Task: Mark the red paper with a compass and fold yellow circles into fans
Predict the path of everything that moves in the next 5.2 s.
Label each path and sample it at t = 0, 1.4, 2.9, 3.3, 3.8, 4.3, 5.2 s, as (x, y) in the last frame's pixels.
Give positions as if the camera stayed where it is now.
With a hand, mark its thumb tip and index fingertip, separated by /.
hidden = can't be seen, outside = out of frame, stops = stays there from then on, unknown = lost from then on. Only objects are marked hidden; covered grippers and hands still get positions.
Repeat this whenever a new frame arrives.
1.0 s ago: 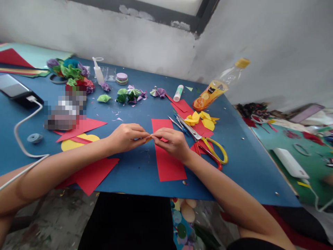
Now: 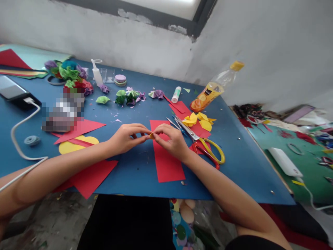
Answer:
folded yellow paper circle: (151, 136) (147, 138) (150, 134) (204, 119) hidden hidden hidden
folded yellow paper circle: hidden hidden hidden hidden (189, 120) (149, 136) (151, 131)
left hand: (148, 135)/(151, 135) (151, 138)/(146, 138) (148, 138)/(145, 138) (145, 134)/(147, 134) stops
right hand: (153, 134)/(153, 136) (149, 138)/(148, 139) (156, 132)/(154, 133) (206, 118)/(204, 119) (193, 120)/(189, 121) (151, 137)/(149, 134) (151, 133)/(151, 133)

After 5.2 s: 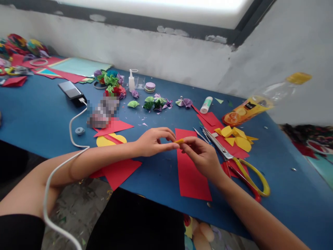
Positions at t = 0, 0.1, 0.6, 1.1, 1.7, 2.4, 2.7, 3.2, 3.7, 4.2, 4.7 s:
folded yellow paper circle: (180, 142) (177, 144) (168, 153) (169, 154) (168, 155) (169, 154) (169, 155) (169, 155) (170, 154) (170, 153) (170, 149)
left hand: (178, 144)/(176, 144) (176, 145)/(176, 143) (168, 149)/(170, 149) (168, 152)/(168, 151) (166, 150)/(169, 151) (167, 149)/(168, 151) (167, 150)/(168, 151) (163, 155)/(165, 152) (164, 157)/(165, 152) (171, 148)/(170, 148) (172, 147)/(173, 147)
right hand: (180, 144)/(179, 144) (180, 144)/(180, 138) (174, 148)/(170, 148) (174, 151)/(171, 150) (174, 150)/(172, 151) (173, 150)/(171, 150) (172, 150)/(171, 149) (182, 148)/(178, 148) (179, 153)/(176, 153) (176, 148)/(176, 149) (176, 146)/(174, 147)

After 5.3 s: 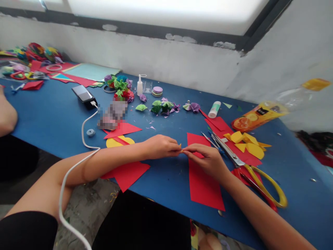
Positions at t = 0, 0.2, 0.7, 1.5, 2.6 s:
folded yellow paper circle: (180, 148) (180, 148) (183, 148) (187, 147) (184, 154)
left hand: (180, 153)/(178, 152) (180, 152)/(177, 153) (185, 147)/(182, 148) (185, 151)/(191, 149) (184, 157)/(181, 155)
right hand: (186, 151)/(182, 152) (186, 151)/(182, 152) (186, 149)/(186, 150) (191, 149)/(189, 150) (185, 153)/(183, 155)

